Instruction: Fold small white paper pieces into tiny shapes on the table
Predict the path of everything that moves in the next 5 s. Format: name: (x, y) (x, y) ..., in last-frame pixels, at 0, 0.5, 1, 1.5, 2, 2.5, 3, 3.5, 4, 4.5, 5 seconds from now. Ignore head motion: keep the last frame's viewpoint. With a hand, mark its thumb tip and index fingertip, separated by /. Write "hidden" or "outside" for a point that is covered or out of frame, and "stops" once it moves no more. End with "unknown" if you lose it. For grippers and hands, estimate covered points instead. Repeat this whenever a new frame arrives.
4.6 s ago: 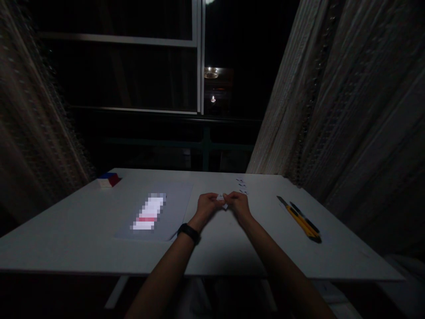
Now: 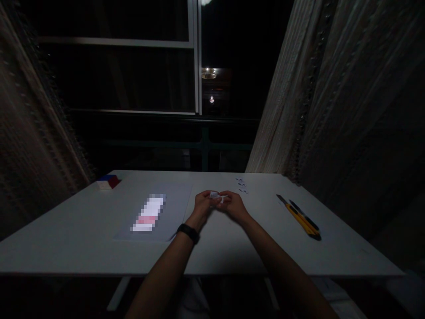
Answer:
small folded white paper: (217, 197) (217, 196) (218, 197) (217, 195) (216, 196) (215, 196) (218, 199) (220, 201) (219, 205) (222, 205) (221, 202)
right hand: (217, 207)/(218, 197) (219, 203)/(219, 196) (220, 204)/(223, 194) (221, 202)/(222, 195) (221, 200)/(220, 196) (221, 198)/(220, 197) (223, 197)/(221, 197) (223, 197)/(223, 198) (222, 201)/(222, 201) (226, 202)/(226, 202) (225, 197)/(225, 197)

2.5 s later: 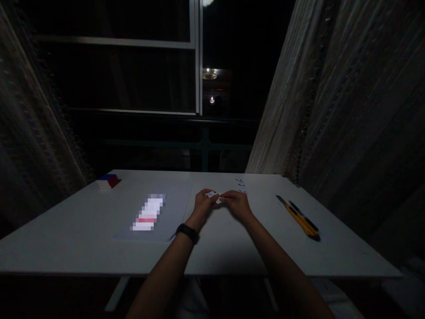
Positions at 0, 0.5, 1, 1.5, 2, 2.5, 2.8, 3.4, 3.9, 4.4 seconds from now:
small folded white paper: (215, 197) (218, 200) (220, 202) (219, 205) (222, 206) (221, 202) (220, 200) stops

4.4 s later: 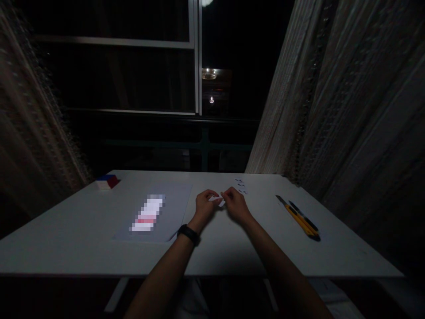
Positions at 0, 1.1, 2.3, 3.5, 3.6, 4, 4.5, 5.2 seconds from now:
small folded white paper: (218, 200) (219, 205) (220, 209) (221, 207) (219, 203) (221, 201) stops
left hand: (222, 201)/(218, 197) (224, 203)/(217, 197) (225, 209)/(219, 203) (226, 209)/(219, 200) (225, 208)/(220, 197) (223, 197)/(219, 196) stops
right hand: (223, 193)/(225, 198) (220, 199)/(223, 203) (221, 203)/(224, 207) (220, 201)/(226, 208) (221, 199)/(226, 206) (221, 196)/(226, 204) (219, 200)/(225, 206) (222, 199)/(225, 206)

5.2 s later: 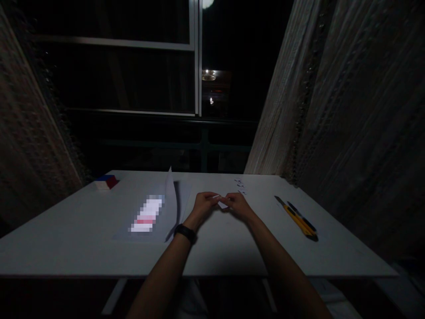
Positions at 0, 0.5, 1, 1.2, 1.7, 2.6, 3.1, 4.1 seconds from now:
small folded white paper: (222, 203) (221, 202) (220, 201) (217, 200) (218, 201) (215, 196) stops
right hand: (220, 199)/(224, 206) (221, 197)/(224, 207) (222, 195)/(223, 208) (221, 194)/(223, 207) (221, 196)/(225, 205) (221, 197)/(222, 199) (222, 197)/(219, 199) (225, 201)/(216, 200)

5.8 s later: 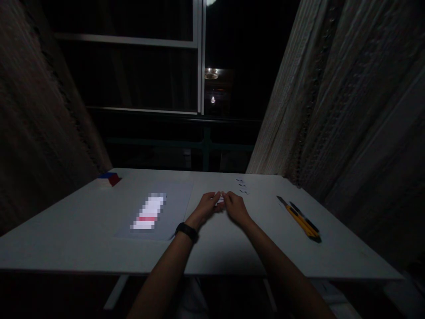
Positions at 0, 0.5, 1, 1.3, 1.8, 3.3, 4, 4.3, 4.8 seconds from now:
left hand: (223, 193)/(223, 199) (224, 194)/(221, 202) (223, 194)/(221, 197) (223, 195)/(222, 200) (226, 202)/(223, 204) (220, 192)/(224, 200) (222, 193)/(225, 202) stops

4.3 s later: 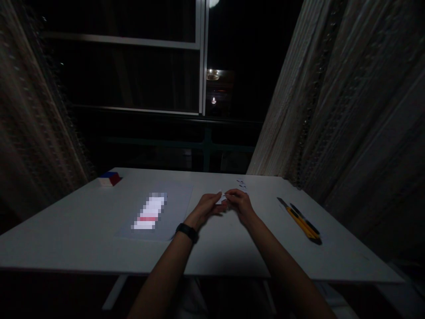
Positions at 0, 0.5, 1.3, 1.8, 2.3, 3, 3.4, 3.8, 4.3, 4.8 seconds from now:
left hand: (224, 194)/(225, 200) (223, 197)/(221, 195) (222, 197)/(220, 197) (221, 197)/(219, 197) (221, 197)/(220, 196) (222, 198)/(221, 197) (221, 198)/(220, 196) (220, 196)/(219, 195) (219, 193)/(217, 197) (218, 193)/(216, 199)
right hand: (227, 197)/(227, 195) (225, 196)/(225, 196) (224, 197)/(224, 197) (226, 198)/(221, 198) (229, 200)/(221, 198) (227, 198)/(222, 194) (227, 198)/(222, 195) (228, 197)/(224, 192) (228, 201)/(219, 198) (222, 193)/(221, 203)

